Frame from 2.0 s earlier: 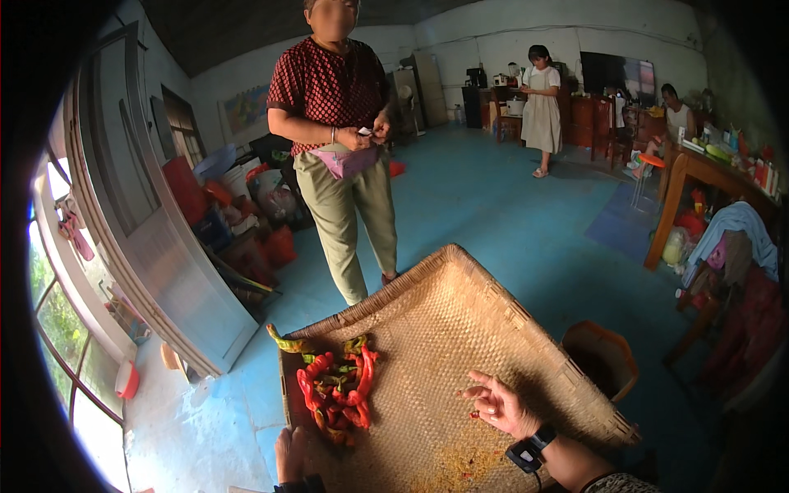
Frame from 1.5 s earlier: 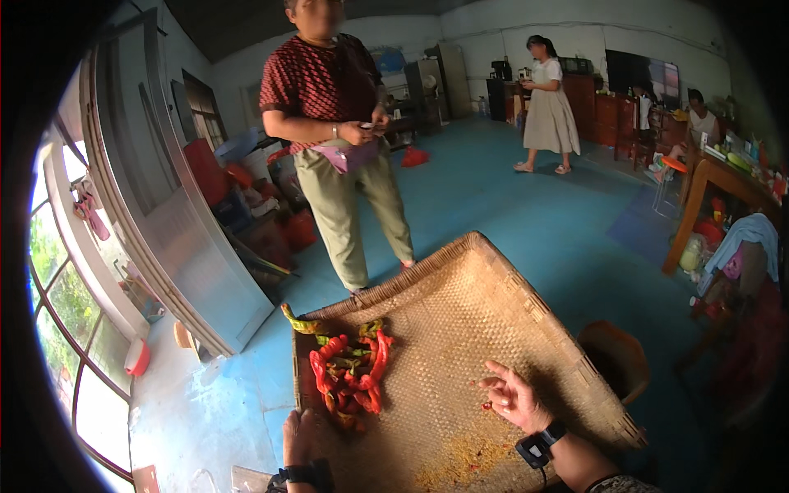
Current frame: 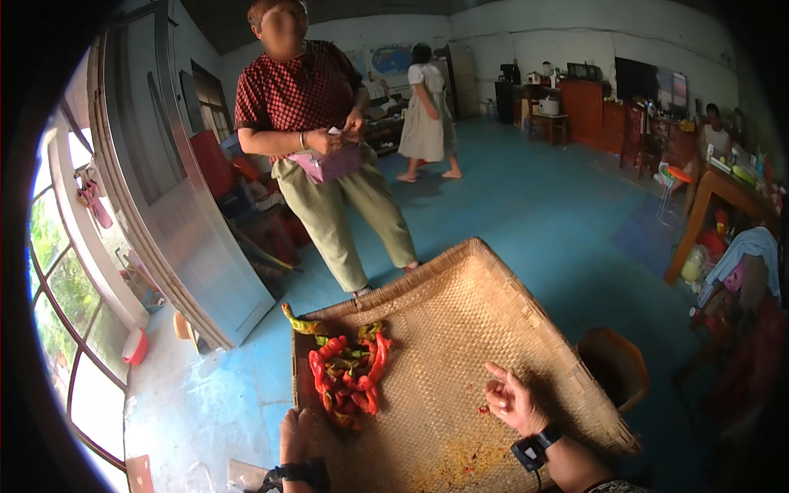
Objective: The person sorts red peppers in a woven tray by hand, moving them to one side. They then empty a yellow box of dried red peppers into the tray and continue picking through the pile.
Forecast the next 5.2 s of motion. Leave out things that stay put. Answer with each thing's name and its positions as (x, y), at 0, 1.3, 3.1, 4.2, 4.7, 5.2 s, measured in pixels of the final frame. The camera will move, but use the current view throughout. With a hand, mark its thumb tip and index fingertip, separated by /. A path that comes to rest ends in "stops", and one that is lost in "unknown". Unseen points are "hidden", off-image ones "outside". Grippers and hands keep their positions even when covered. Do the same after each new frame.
right hand: (513, 372)/(490, 366) (539, 353)/(509, 344) (493, 384)/(492, 390) (499, 379)/(505, 400) (498, 379)/(496, 397) unknown

